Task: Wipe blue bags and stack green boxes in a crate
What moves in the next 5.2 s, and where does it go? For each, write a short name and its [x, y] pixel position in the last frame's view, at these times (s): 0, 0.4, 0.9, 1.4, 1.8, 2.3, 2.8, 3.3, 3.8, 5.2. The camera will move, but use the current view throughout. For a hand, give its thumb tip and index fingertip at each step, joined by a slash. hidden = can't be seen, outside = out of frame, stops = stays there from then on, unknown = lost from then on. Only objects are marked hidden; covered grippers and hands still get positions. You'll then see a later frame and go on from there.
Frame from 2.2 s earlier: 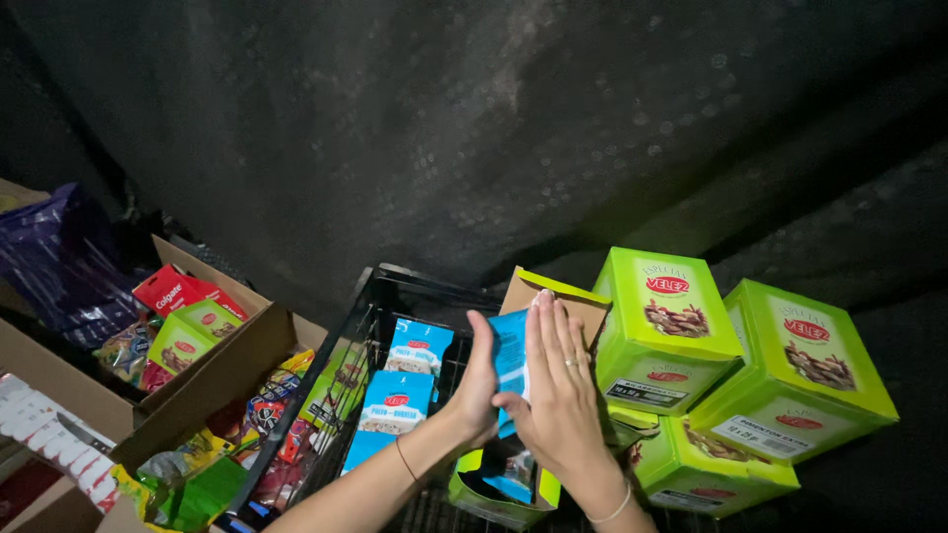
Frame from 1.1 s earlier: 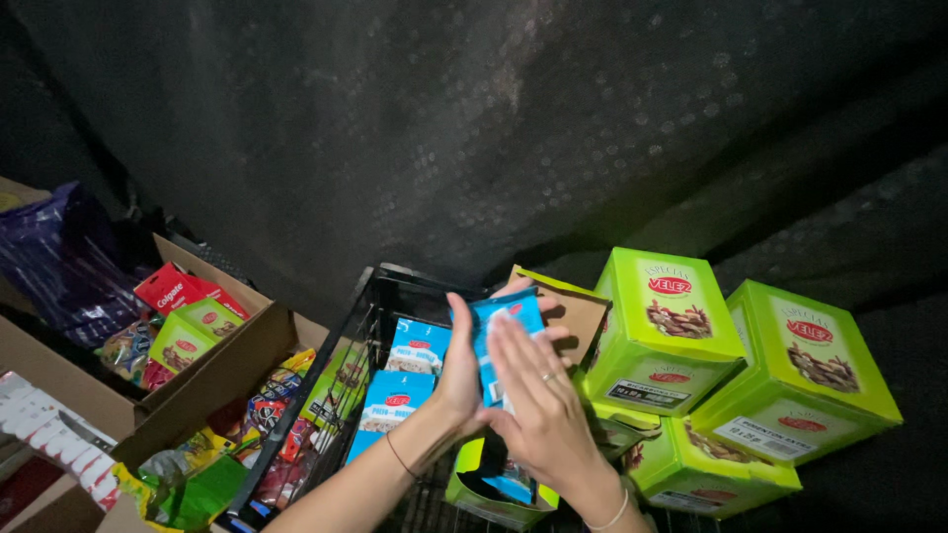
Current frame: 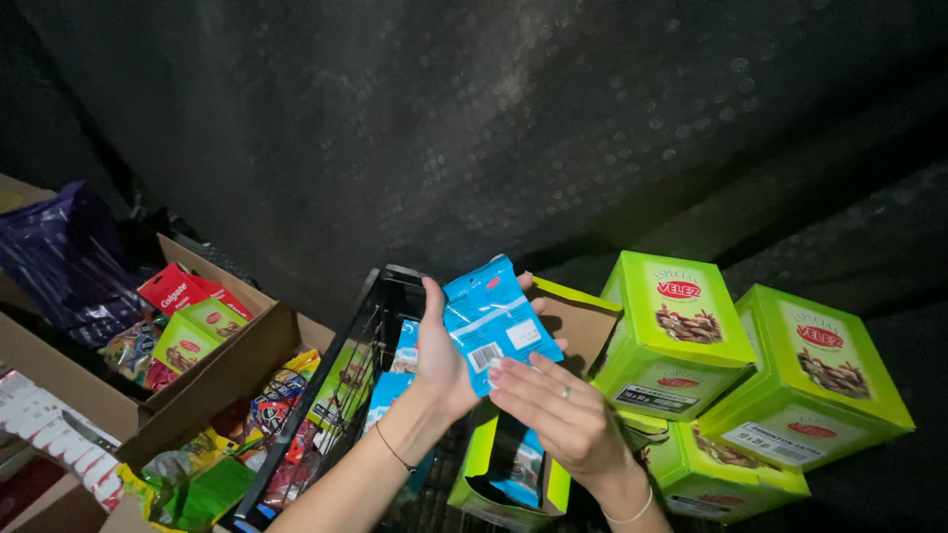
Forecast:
blue spice bag: [498, 324] [487, 321] [538, 348] [566, 367] [549, 424] [519, 445] [519, 445] [527, 456] [523, 461] [536, 487]
blue spice bag: [387, 400] [387, 400] [387, 400] [387, 400] [387, 400] [407, 410] [402, 404] [424, 385] [428, 382] [519, 354]
white wipe: [499, 369] [540, 350] [575, 394] [593, 404] [585, 386] [530, 435] [529, 380] hidden hidden [560, 387]
left hand: [429, 283]/[532, 289] [422, 280]/[513, 279] [526, 409]/[552, 302] [560, 384]/[574, 320] [497, 297]/[508, 305] [429, 368]/[436, 378] [432, 374]/[430, 367] [412, 342]/[425, 358] [417, 349]/[434, 346] [517, 316]/[530, 339]
right hand: [513, 408]/[492, 398] [555, 385]/[538, 378] [570, 385]/[552, 370] [555, 380]/[559, 349] [566, 391]/[551, 361] [549, 417]/[523, 436] [537, 422]/[512, 394] [546, 424]/[530, 424] [521, 422]/[512, 435] [530, 368]/[535, 359]

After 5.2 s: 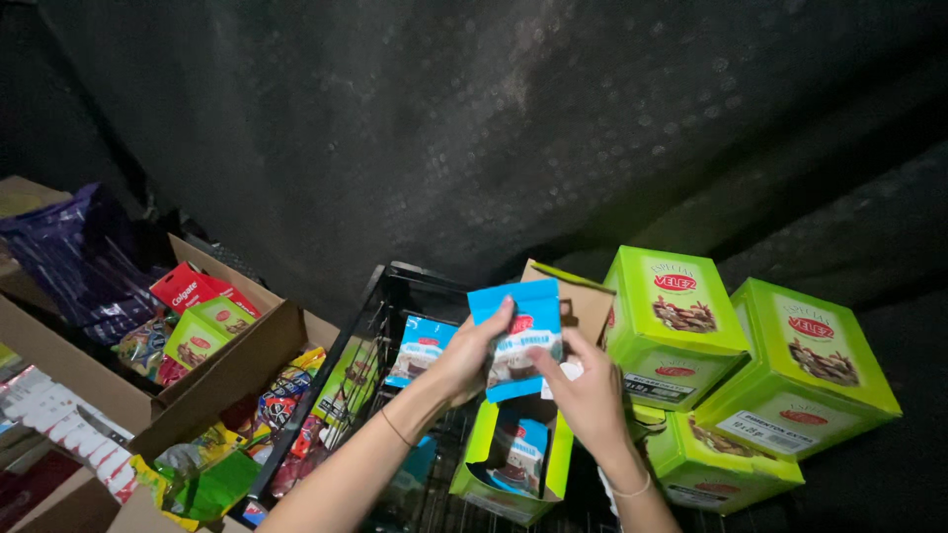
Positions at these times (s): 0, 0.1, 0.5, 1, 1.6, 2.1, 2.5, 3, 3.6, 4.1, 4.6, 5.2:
blue spice bag: [518, 341] [511, 332] [524, 348] [515, 336] [516, 330] [535, 344] [510, 325] [491, 311] [498, 315] [525, 321] [496, 304] [490, 309]
white wipe: [560, 379] [562, 373] [569, 369] [505, 351] [505, 345] [523, 341] [496, 342] [516, 343] [556, 342] [584, 358] [501, 374] [516, 340]
left hand: [518, 310]/[531, 333] [508, 302]/[528, 323] [489, 303]/[543, 336] [469, 298]/[539, 313] [434, 297]/[528, 277] [471, 306]/[547, 293] [482, 299]/[518, 270] [446, 277]/[491, 250] [454, 281]/[499, 253] [504, 312]/[487, 334] [462, 303]/[546, 314] [443, 294]/[529, 292]
right hand: [531, 361]/[536, 352] [530, 361]/[556, 323] [566, 359]/[568, 344] [523, 374]/[515, 326] [466, 449]/[468, 353] [476, 453]/[492, 341] [460, 433]/[494, 337] [538, 368]/[522, 346] [572, 365]/[565, 325] [548, 369]/[552, 346] [501, 396]/[503, 346] [531, 378]/[508, 348]

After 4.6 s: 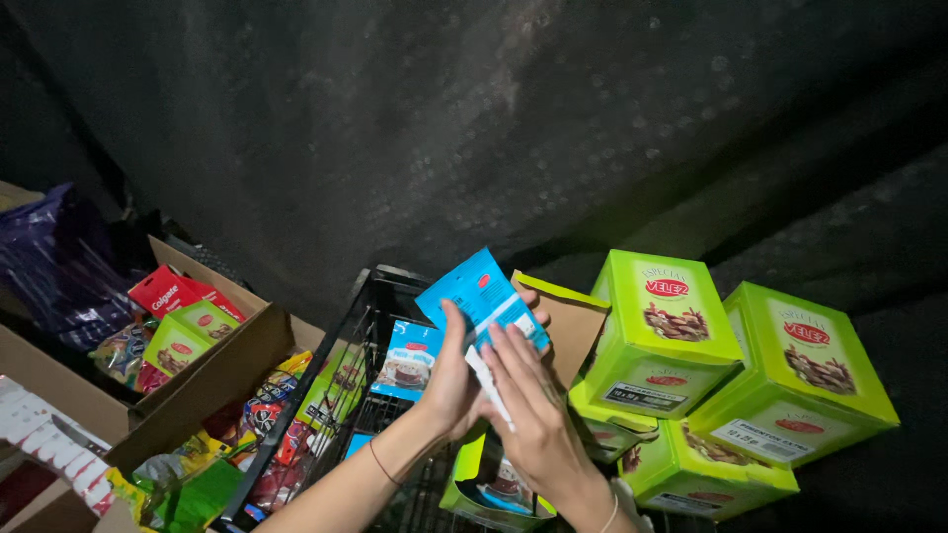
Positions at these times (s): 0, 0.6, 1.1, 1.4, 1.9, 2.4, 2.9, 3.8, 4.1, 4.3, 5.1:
blue spice bag: [481, 311] [474, 317] [496, 323] [536, 354] [509, 360] [483, 340] [540, 378] [501, 447] [508, 458] [506, 464] [518, 475]
blue spice bag: [407, 361] [407, 361] [407, 361] [407, 361] [407, 361] [407, 361] [407, 361] [425, 366] [427, 363] [427, 363] [451, 317]
white wipe: [487, 382] [503, 347] [490, 343] [482, 339] [539, 340] [505, 348] [611, 381] [550, 396] [545, 383] [543, 375] [532, 341]
left hand: [448, 308]/[534, 319] [427, 300]/[517, 296] [468, 317]/[541, 314] [451, 342]/[559, 329] [496, 348]/[551, 314] [445, 339]/[497, 287] [550, 367]/[546, 313] [402, 334]/[400, 320] [440, 359]/[400, 306] [407, 341]/[402, 307] [452, 326]/[441, 289]
right hand: [487, 404]/[489, 354] [519, 385]/[495, 355] [501, 391]/[490, 347] [462, 466]/[484, 359] [497, 432]/[555, 320] [479, 461]/[511, 335] [573, 373]/[593, 350] [522, 398]/[515, 398] [513, 441]/[506, 407] [507, 457]/[503, 408] [537, 369]/[524, 343]

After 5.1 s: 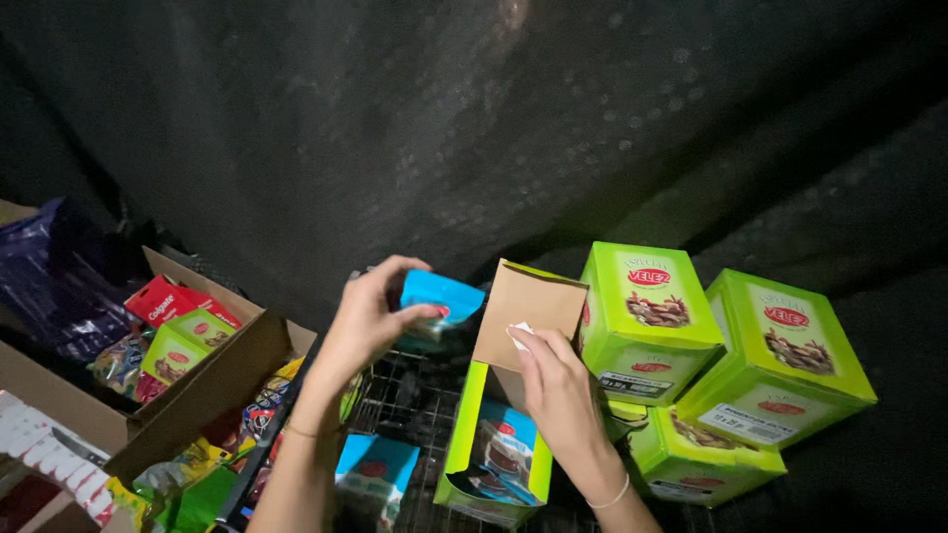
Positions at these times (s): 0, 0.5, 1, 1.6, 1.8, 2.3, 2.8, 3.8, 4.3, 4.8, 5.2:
blue spice bag: [436, 311] [510, 333] [491, 331] [487, 334] [497, 327] [504, 328] [492, 321] [468, 306] [463, 319] [471, 326] [529, 315]
white wipe: [520, 335] [554, 361] [552, 355] [531, 352] [524, 351] [525, 345] [533, 351] [483, 355] [510, 319] [492, 398] [548, 379]
left hand: [441, 321]/[429, 285] [496, 327]/[497, 308] [481, 308]/[498, 331] [449, 306]/[496, 277] [440, 305]/[493, 278] [463, 312]/[502, 283] [468, 312]/[495, 321] [431, 286]/[497, 280] [432, 289]/[490, 293] [456, 309]/[449, 345] [478, 315]/[463, 283]
right hand: [525, 361]/[512, 336] [525, 354]/[521, 361] [518, 362]/[534, 333] [514, 367]/[498, 326] [463, 404]/[455, 347] [456, 417]/[469, 337] [459, 413]/[472, 333] [504, 387]/[455, 372] [532, 362]/[514, 327] [531, 367]/[511, 338] [553, 358]/[567, 331]

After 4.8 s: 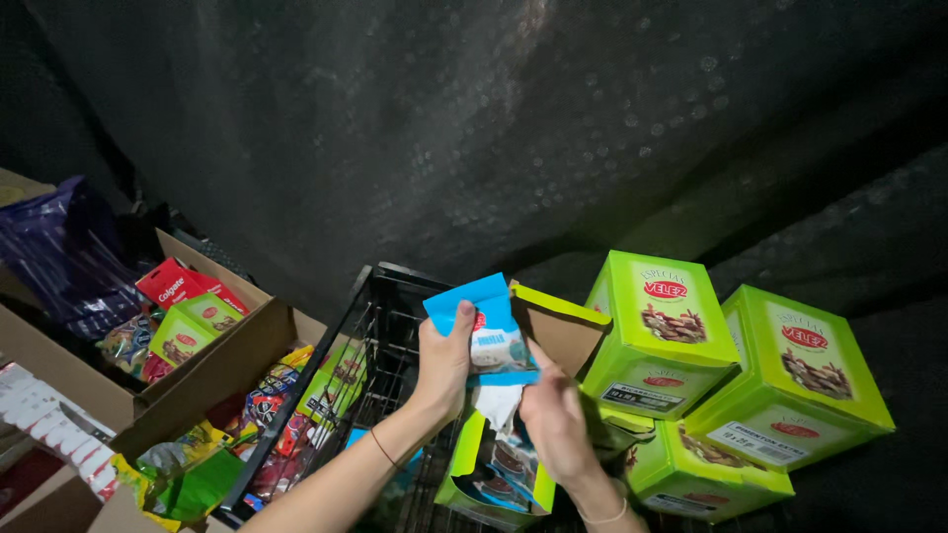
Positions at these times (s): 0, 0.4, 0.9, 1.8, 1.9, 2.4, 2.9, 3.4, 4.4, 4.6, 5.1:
blue spice bag: [483, 330] [543, 322] [486, 336] [479, 329] [494, 337] [514, 357] [503, 354] [480, 337] [515, 323] [500, 318] [518, 439]
white wipe: [501, 403] [558, 387] [549, 354] [509, 361] [519, 361] [556, 351] [568, 350] [544, 345] [576, 382] [568, 371] [564, 363]
left hand: [468, 312]/[460, 347] [490, 319]/[476, 286] [454, 317]/[524, 301] [397, 313]/[517, 314] [413, 318]/[514, 286] [458, 332]/[547, 309] [450, 332]/[536, 307] [414, 308]/[498, 274] [507, 327]/[492, 287] [486, 327]/[475, 290] [521, 422]/[531, 402]
right hand: [542, 374]/[522, 343] [564, 366]/[581, 340] [513, 386]/[485, 368] [451, 482]/[449, 373] [453, 489]/[458, 373] [471, 472]/[485, 349] [478, 441]/[508, 327] [456, 441]/[488, 336] [529, 374]/[557, 370] [534, 372]/[553, 358] [578, 352]/[575, 336]

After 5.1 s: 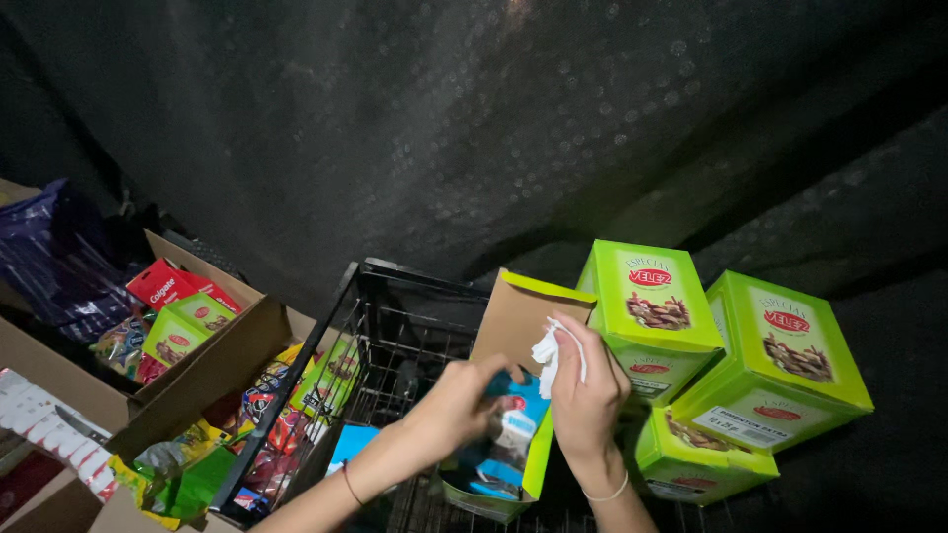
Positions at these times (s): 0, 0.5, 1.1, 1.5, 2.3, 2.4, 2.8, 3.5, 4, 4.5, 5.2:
blue spice bag: [354, 452] [354, 452] [354, 452] [380, 470] [376, 417] [385, 375] [494, 275] [499, 293] [510, 288] [505, 301] [482, 300]
white wipe: [550, 354] [527, 352] [509, 359] [513, 359] [508, 359] [506, 359] [519, 358] [546, 358] [534, 347] [490, 351] [489, 373]
left hand: [510, 412]/[520, 393] [504, 449]/[503, 443] [418, 399]/[402, 401] [346, 468]/[375, 419] [357, 440]/[356, 394] [369, 397]/[363, 368] [471, 280]/[475, 261] [490, 298]/[489, 298] [481, 290]/[500, 269] [471, 285]/[498, 266] [464, 284]/[496, 292]
right hand: [563, 342]/[560, 326] [539, 346]/[532, 330] [517, 359]/[510, 338] [514, 359]/[515, 343] [508, 366]/[502, 341] [495, 384]/[500, 341] [520, 381]/[528, 405] [541, 362]/[552, 327] [542, 341]/[536, 329] [471, 394]/[479, 325] [508, 384]/[476, 353]

